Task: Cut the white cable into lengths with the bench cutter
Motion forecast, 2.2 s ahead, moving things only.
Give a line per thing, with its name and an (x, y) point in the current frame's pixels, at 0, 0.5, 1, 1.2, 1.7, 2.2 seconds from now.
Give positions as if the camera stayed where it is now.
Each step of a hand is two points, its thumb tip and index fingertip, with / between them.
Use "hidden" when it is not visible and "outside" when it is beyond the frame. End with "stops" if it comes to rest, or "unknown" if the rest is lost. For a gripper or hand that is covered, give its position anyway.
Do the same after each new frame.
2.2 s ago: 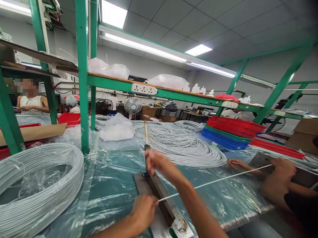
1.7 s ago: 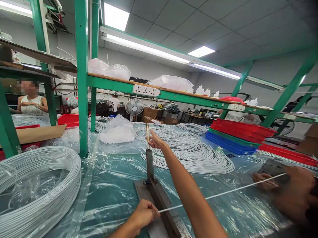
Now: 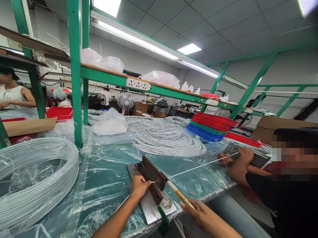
bench cutter lever with blade: (175, 190) (175, 190) (171, 200) (174, 195) (158, 137) (140, 133)
white cable: (151, 182) (151, 183) (148, 180) (147, 178) (143, 188) (131, 184)
left hand: (151, 181)/(146, 186) (149, 182)/(144, 186) (151, 180)/(143, 185) (150, 176)/(141, 184) (143, 183)/(141, 195) (132, 179)/(130, 193)
right hand: (177, 201)/(187, 211) (174, 201)/(190, 211) (172, 213)/(181, 224) (175, 211)/(179, 221) (178, 119)/(158, 126) (137, 119)/(136, 122)

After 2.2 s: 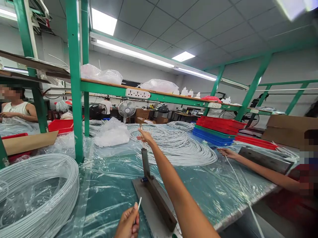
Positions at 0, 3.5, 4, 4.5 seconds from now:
white cable: (138, 207) (161, 212) (157, 208) (159, 201)
left hand: (137, 200)/(137, 219) (161, 215)/(161, 218) (151, 213)/(158, 214) (158, 199)/(151, 205)
right hand: (139, 128)/(138, 132) (111, 215)/(109, 219) (150, 134)/(147, 137) (148, 130)/(142, 137)

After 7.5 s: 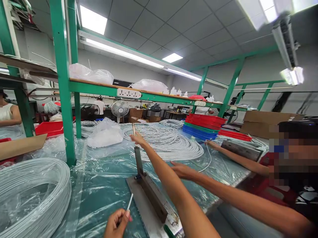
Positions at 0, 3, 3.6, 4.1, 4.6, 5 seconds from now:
bench cutter lever with blade: (136, 141) (135, 142) (135, 142) (135, 142) (137, 142) (160, 152)
white cable: hidden hidden (145, 213) (146, 208) (151, 198) (147, 199)
right hand: (131, 130)/(130, 132) outside unknown

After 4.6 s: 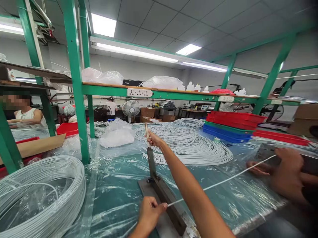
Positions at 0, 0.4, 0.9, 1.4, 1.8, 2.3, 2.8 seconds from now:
bench cutter lever with blade: (149, 143) (176, 155) (200, 213) stops
left hand: (165, 204)/(156, 210) (159, 204)/(153, 209) (158, 204)/(153, 211) (159, 205)/(154, 212) (159, 205)/(154, 212) (159, 205)/(153, 212) (162, 203)/(153, 211)
right hand: (147, 130)/(144, 136) (182, 145)/(172, 152) (209, 231)/(204, 228) outside outside (205, 233)/outside (208, 235)/outside

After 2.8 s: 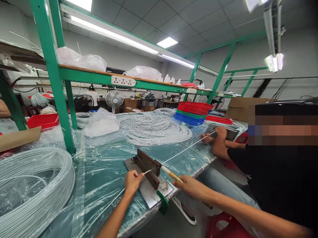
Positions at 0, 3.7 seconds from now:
bench cutter lever with blade: (169, 173) (133, 129)
white cable: (143, 174) (126, 170)
left hand: (144, 172)/(138, 179) (125, 167)/(128, 177)
right hand: (173, 182)/(181, 186) (160, 138)/(159, 137)

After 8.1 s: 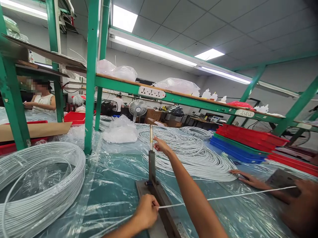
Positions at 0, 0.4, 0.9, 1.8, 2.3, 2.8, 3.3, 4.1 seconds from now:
bench cutter lever with blade: (152, 145) (158, 145) (197, 217) (193, 200) (191, 190) (153, 144) stops
white cable: (159, 208) (164, 206) (161, 206) (161, 207) (153, 205) (147, 215) (121, 178) outside
left hand: (154, 208)/(161, 211) (162, 205)/(156, 208) (159, 205)/(156, 209) (159, 206)/(156, 210) (158, 201)/(151, 209) (147, 213)/(150, 225) (124, 176)/(129, 185) (163, 237)/(165, 233)
right hand: (153, 136)/(151, 140) (161, 132)/(155, 138) (207, 227)/(200, 216) unknown

